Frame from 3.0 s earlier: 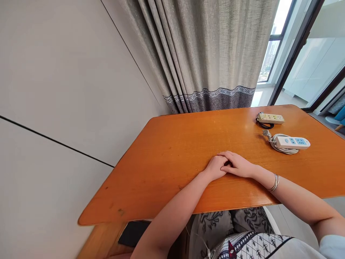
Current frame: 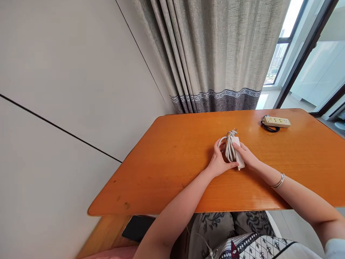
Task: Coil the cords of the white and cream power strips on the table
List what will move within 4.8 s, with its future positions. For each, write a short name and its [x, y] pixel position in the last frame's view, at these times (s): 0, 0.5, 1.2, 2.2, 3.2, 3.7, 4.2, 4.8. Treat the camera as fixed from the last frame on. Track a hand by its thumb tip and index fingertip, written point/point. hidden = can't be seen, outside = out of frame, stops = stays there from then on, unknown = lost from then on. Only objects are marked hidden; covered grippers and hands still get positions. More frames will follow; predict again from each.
white power strip with white cord: [238, 153] [246, 145] [251, 144] [269, 133] [310, 147] [313, 145] [317, 145] [317, 145]
cream power strip with black cord: [277, 122] [277, 122] [277, 122] [277, 122] [277, 122] [277, 122] [277, 122] [260, 122]
left hand: [237, 163]/[221, 139] [216, 151]/[218, 140] [196, 132]/[194, 132] [157, 140]/[143, 142] [151, 146]/[140, 150] [172, 135]/[160, 133] [210, 148]/[213, 138] [205, 147]/[205, 143]
right hand: [232, 142]/[229, 144] [239, 138]/[242, 135] [248, 130]/[243, 135] [262, 134]/[263, 127] [303, 148]/[300, 140] [312, 148]/[302, 139] [289, 129]/[286, 123] unknown

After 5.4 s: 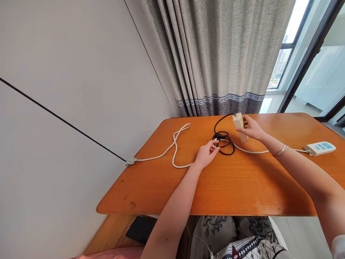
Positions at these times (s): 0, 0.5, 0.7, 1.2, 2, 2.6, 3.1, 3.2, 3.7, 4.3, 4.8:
white power strip with white cord: [320, 148] [320, 148] [320, 148] [320, 148] [320, 148] [320, 148] [320, 148] [320, 148] [320, 148] [320, 148] [299, 158]
cream power strip with black cord: [240, 127] [258, 123] [279, 128] [324, 137] [329, 145] [325, 162] [328, 157] [329, 157] [338, 156] [338, 156] [295, 164]
left hand: [219, 148]/[219, 143] [213, 140]/[201, 127] [202, 136]/[196, 126] [216, 143]/[214, 147] unknown
right hand: [235, 128]/[238, 119] [249, 130]/[255, 112] [268, 136]/[279, 117] [314, 140]/outside [311, 144]/[344, 129] [328, 167]/[322, 158] [330, 158]/[325, 155] [325, 154]/[323, 154] [244, 153]/[241, 145] [241, 139]/[243, 139] [235, 97]/[251, 95]

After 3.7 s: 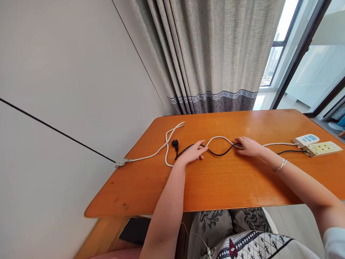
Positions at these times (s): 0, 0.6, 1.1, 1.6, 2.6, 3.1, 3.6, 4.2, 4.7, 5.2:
white power strip with white cord: [306, 140] [306, 140] [287, 149] [251, 150] [206, 144] [206, 146] [213, 148] [215, 151] [200, 134] [200, 138]
cream power strip with black cord: [323, 149] [323, 149] [286, 157] [265, 157] [217, 162] [222, 166] [224, 167] [201, 175] [192, 165] [197, 163]
left hand: [207, 147]/[206, 142] [201, 143]/[202, 138] [220, 135]/[204, 102] [246, 144]/[246, 133] [208, 135]/[202, 142] [213, 140]/[210, 144] [213, 140]/[215, 142] [195, 131]/[194, 138] [169, 125]/[170, 127] [182, 122]/[184, 128]
right hand: [239, 150]/[236, 142] [235, 135]/[237, 135] [228, 93]/[244, 91] [230, 7]/[246, 34] [277, 71]/[270, 73] [305, 25]/[302, 38] [311, 16]/[310, 28] [261, 101]/[267, 100] [239, 139]/[240, 142] [253, 123]/[253, 130]

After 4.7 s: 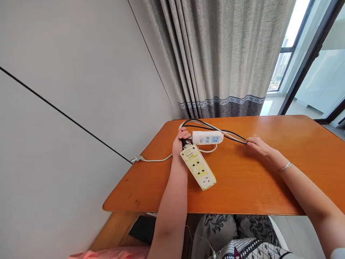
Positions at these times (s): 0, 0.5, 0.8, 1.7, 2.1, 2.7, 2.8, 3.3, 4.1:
white power strip with white cord: [208, 137] [208, 141] [210, 132] hidden hidden [225, 142] [227, 142] [223, 142] [230, 145]
cream power strip with black cord: [198, 167] [204, 166] [213, 154] [215, 156] [216, 157] [214, 158] [213, 159] [210, 159] [213, 163]
left hand: [180, 128]/[180, 130] [191, 126]/[193, 131] [206, 118]/[207, 122] [236, 154]/[230, 137] [235, 143]/[230, 143] [224, 135]/[221, 136] [221, 133]/[218, 135] [220, 137]/[218, 136] [228, 133]/[230, 129]
right hand: [245, 143]/[246, 146] [259, 128]/[259, 135] [242, 140]/[248, 145] [241, 101]/[239, 123] [235, 112]/[236, 122] [224, 130]/[219, 111] [223, 130]/[219, 112] [225, 125]/[223, 119] [229, 121]/[236, 115]

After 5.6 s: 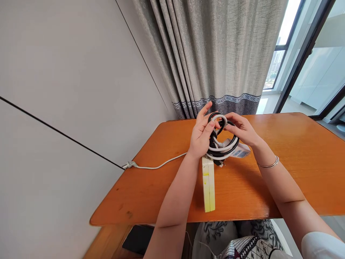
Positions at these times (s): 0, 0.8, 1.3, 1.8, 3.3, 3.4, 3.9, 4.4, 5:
white power strip with white cord: [238, 149] [224, 149] [222, 152] [224, 151] [231, 155] [232, 155] [232, 148] [227, 147] [217, 153]
cream power strip with black cord: [209, 184] [205, 180] [208, 180] [212, 180] [202, 177] [205, 173] [221, 153] [216, 146] [207, 153]
left hand: [214, 121]/[221, 129] [212, 123]/[215, 130] [214, 122]/[217, 127] [212, 120]/[216, 125] [215, 126]/[212, 126] [214, 125]/[212, 123] [224, 148]/[225, 121] [223, 147]/[219, 130] [219, 153]/[207, 135]
right hand: [223, 126]/[221, 124] [224, 160]/[210, 123] [216, 153]/[211, 128] [211, 149]/[210, 132] [220, 122]/[219, 131] [225, 116]/[223, 127] [248, 104]/[243, 112] [248, 116]/[246, 120] [234, 128]/[234, 131]

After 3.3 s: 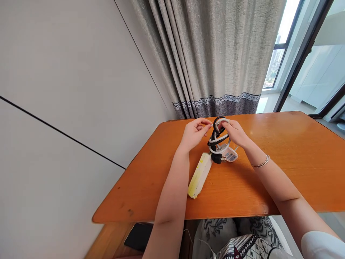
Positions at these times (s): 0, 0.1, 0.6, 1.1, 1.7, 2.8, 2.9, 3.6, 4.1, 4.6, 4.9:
white power strip with white cord: [228, 153] [229, 154] [230, 147] [225, 146] [216, 152] [172, 152] [165, 152] [159, 152] stops
cream power strip with black cord: [199, 175] [203, 171] [219, 152] [214, 145] [206, 152] [156, 157] [146, 158] [146, 155] stops
left hand: [214, 125]/[211, 125] [212, 124]/[210, 123] [222, 147]/[224, 121] [222, 146]/[218, 129] [218, 152]/[207, 135] [178, 148]/[166, 137] [171, 149]/[159, 138] [207, 138]/[204, 129] [223, 147]/[225, 142] [225, 150]/[227, 145] [225, 150]/[228, 144]
right hand: [219, 121]/[217, 130] [223, 115]/[222, 126] [246, 103]/[241, 111] [247, 116]/[245, 119] [233, 127]/[233, 131] [218, 137]/[217, 133] [217, 138]/[216, 135] [218, 135]/[216, 135] [216, 139]/[215, 138] [217, 146]/[215, 145] [217, 146]/[215, 146]

